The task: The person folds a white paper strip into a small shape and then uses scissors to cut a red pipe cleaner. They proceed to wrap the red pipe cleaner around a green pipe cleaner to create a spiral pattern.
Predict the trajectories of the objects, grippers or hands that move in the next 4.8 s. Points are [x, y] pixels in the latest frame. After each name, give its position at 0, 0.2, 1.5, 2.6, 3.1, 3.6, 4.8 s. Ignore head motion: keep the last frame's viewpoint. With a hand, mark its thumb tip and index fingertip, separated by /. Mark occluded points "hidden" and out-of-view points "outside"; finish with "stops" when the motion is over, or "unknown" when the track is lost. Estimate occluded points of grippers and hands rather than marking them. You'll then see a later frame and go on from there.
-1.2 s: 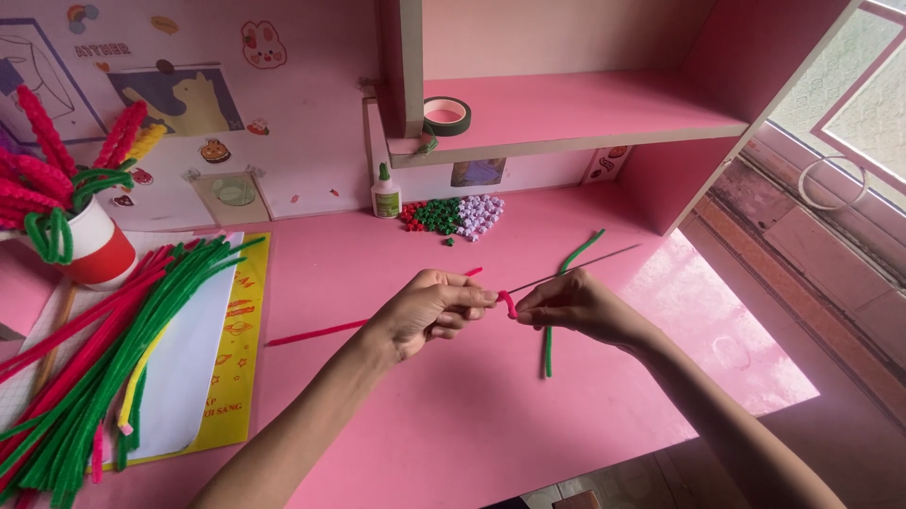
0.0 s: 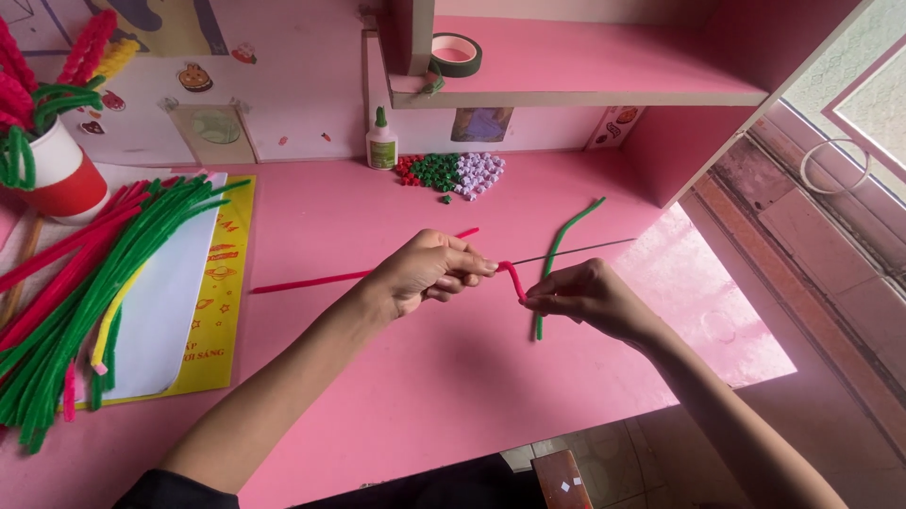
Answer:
red pipe cleaner: [514, 276] [523, 289] [519, 292] [521, 278] [520, 276] [517, 256] [529, 272]
thin dark metal rod: [566, 253] [596, 280] [593, 287] [586, 263] [563, 281] [563, 235] [578, 260]
left hand: [493, 269]/[491, 275] [506, 288]/[505, 294] [501, 294]/[501, 301] [494, 276]/[493, 284] [492, 289]/[489, 292] [481, 256]/[480, 263] [493, 274]/[492, 281]
right hand: [527, 306]/[525, 309] [522, 288]/[525, 291] [518, 290]/[517, 289] [521, 293]/[521, 291] [542, 251]/[544, 248] [529, 292]/[528, 292] [535, 289]/[535, 291]

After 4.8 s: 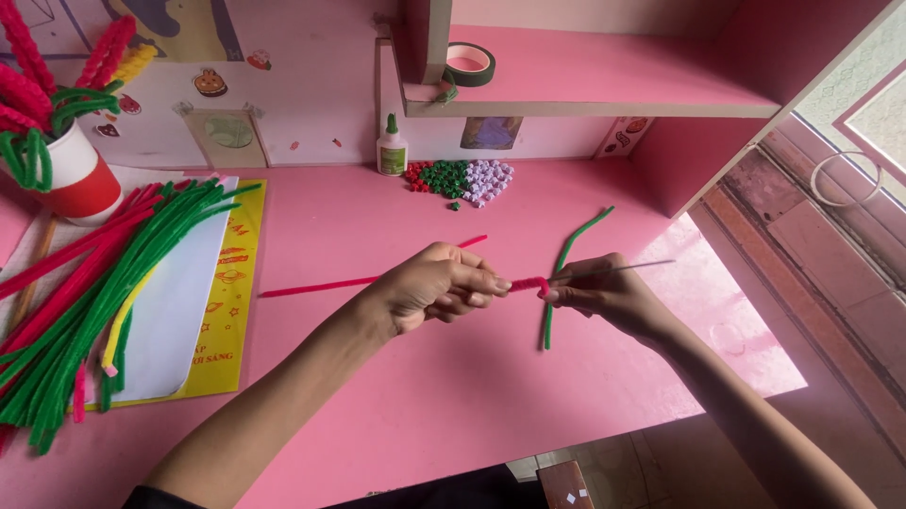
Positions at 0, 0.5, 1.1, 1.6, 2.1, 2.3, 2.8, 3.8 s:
red pipe cleaner: [541, 284] [547, 308] [540, 276] [547, 307] [541, 270] [549, 285] [548, 293] [554, 308]
thin dark metal rod: [592, 273] [596, 314] [583, 262] [595, 313] [576, 256] [591, 275] [585, 297] [593, 315]
left hand: [505, 286]/[504, 293] [510, 315]/[510, 320] [497, 278]/[497, 285] [509, 313]/[509, 318] [497, 275]/[490, 282] [504, 290]/[504, 296] [508, 303]/[507, 309] [511, 317]/[510, 323]
right hand: [546, 301]/[547, 303] [551, 268]/[555, 263] [553, 318]/[552, 314] [554, 265]/[558, 256] [578, 315]/[578, 318] [557, 312]/[558, 315] [566, 258]/[571, 251] [555, 269]/[558, 260]

